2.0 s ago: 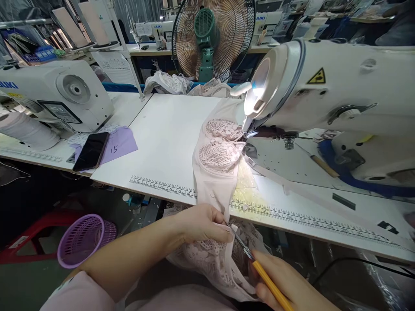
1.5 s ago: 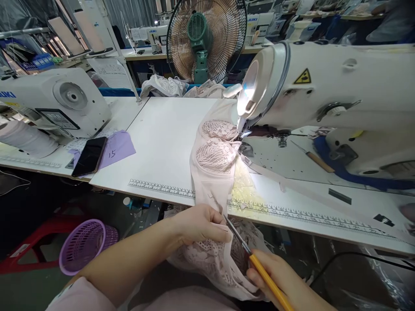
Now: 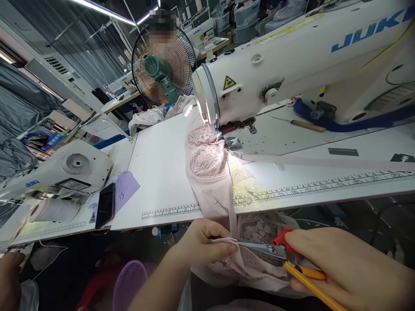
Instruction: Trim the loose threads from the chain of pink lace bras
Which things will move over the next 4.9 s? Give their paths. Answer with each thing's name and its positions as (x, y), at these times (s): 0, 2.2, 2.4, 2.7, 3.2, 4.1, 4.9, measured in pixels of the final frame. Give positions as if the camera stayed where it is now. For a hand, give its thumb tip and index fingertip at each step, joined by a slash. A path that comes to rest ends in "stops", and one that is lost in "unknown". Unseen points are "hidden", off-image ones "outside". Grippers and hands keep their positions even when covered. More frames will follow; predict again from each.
red and yellow handled scissors: (289, 258) (268, 244) (262, 238) (268, 243) (269, 247) (276, 247) (273, 259)
left hand: (241, 250)/(230, 254) (242, 246)/(241, 250) (241, 244)/(244, 244) (234, 239)/(233, 232) (231, 237)/(232, 237) (241, 241)/(238, 241) (241, 247)/(239, 250)
right hand: (282, 272)/(302, 268) (237, 256)/(244, 250) (234, 248)/(244, 247) (238, 247)/(255, 250) (238, 243)/(256, 248) (243, 252)/(264, 258) (249, 250)/(250, 251)

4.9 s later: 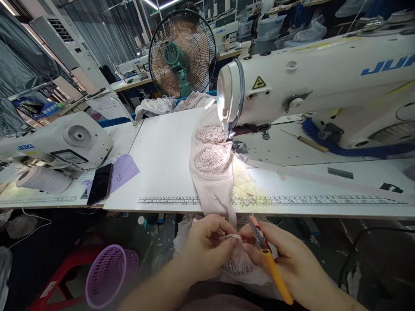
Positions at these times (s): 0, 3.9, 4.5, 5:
red and yellow handled scissors: (267, 254) (298, 179) stops
chain of pink lace bras: (220, 210) (217, 221) (210, 238) (219, 246)
left hand: (238, 240)/(235, 242) (180, 229)/(179, 233) (177, 285)/(192, 295) outside
right hand: (245, 243)/(244, 245) (244, 214)/(233, 209) (229, 278)/(234, 304) outside

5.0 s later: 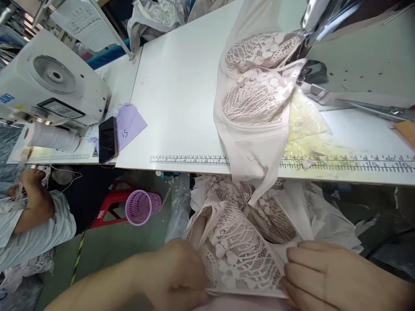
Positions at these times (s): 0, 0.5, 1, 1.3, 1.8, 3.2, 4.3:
chain of pink lace bras: (250, 212) (250, 213) (253, 219) (252, 211) (253, 197) (258, 202) (257, 212)
left hand: (210, 302)/(183, 288) (213, 301)/(187, 291) (219, 305)/(192, 294) (225, 298)/(195, 295) (223, 254)/(219, 269) (197, 232)/(210, 241) (207, 225)/(213, 224)
right hand: (284, 290)/(286, 297) (296, 284)/(282, 289) (313, 300)/outside (289, 270)/(284, 276) (265, 239)/(261, 233) (289, 236)/(297, 259) (287, 256)/(272, 253)

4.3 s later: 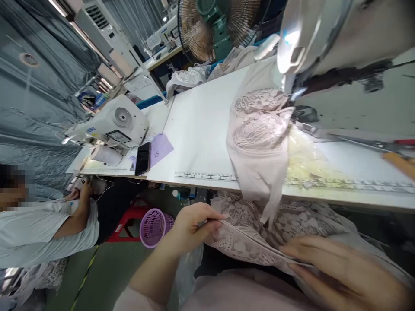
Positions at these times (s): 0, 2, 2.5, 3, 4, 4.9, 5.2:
chain of pink lace bras: (259, 216) (241, 222) (239, 228) (250, 218) (265, 216) (269, 211) (268, 207)
left hand: (217, 221)/(223, 222) (211, 241)/(221, 231) (226, 244)/(216, 222) (237, 268)/(240, 262) (237, 229)/(238, 236) (229, 213)/(224, 217) (229, 209)/(224, 214)

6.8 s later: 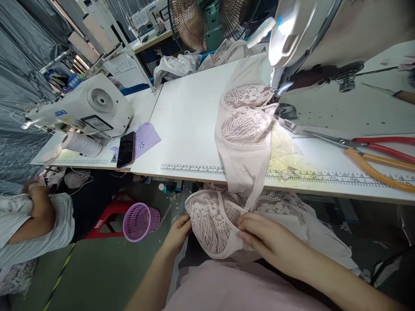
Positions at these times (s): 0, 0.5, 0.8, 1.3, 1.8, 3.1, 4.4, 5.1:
chain of pink lace bras: (233, 207) (234, 209) (232, 214) (230, 209) (251, 202) (222, 165) (216, 182) (247, 194)
left hand: (197, 219)/(201, 219) (192, 222)/(196, 220) (192, 233)/(196, 230) (186, 242)/(190, 232) (228, 224)/(226, 217) (191, 167)/(208, 154) (197, 218)/(202, 203) (207, 222)/(196, 230)
right hand: (240, 228)/(244, 242) (248, 214)/(243, 214) (249, 218)/(245, 220) (249, 255)/(246, 257) (386, 238)/(374, 230) unknown

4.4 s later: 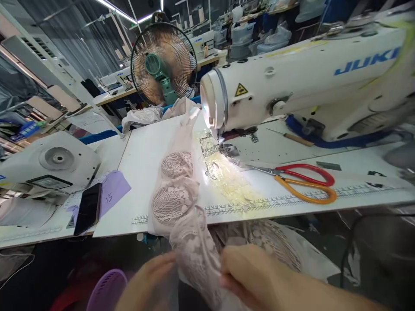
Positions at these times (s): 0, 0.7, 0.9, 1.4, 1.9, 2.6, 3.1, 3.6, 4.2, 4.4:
red and yellow handled scissors: (292, 178) (292, 178) (292, 178) (292, 178) (292, 178) (292, 178) (294, 230) (296, 303) (280, 292) (281, 292)
chain of pink lace bras: (191, 233) (223, 238) (222, 237) (231, 227) (228, 224) (228, 221) (237, 232) (230, 232) stops
left hand: (178, 290)/(182, 264) (192, 288)/(182, 306) (211, 272)/(217, 262) (244, 263)/(238, 260) (239, 259)/(230, 255) (243, 256)/(241, 247) (242, 255)/(236, 259) (236, 248)/(231, 253) (246, 251)/(236, 257) (247, 252)/(237, 258)
right hand: (218, 276)/(228, 289) (269, 263)/(277, 282) (255, 259)/(264, 278) (255, 255)/(256, 260) (251, 252)/(258, 255) (253, 251)/(259, 255) unknown

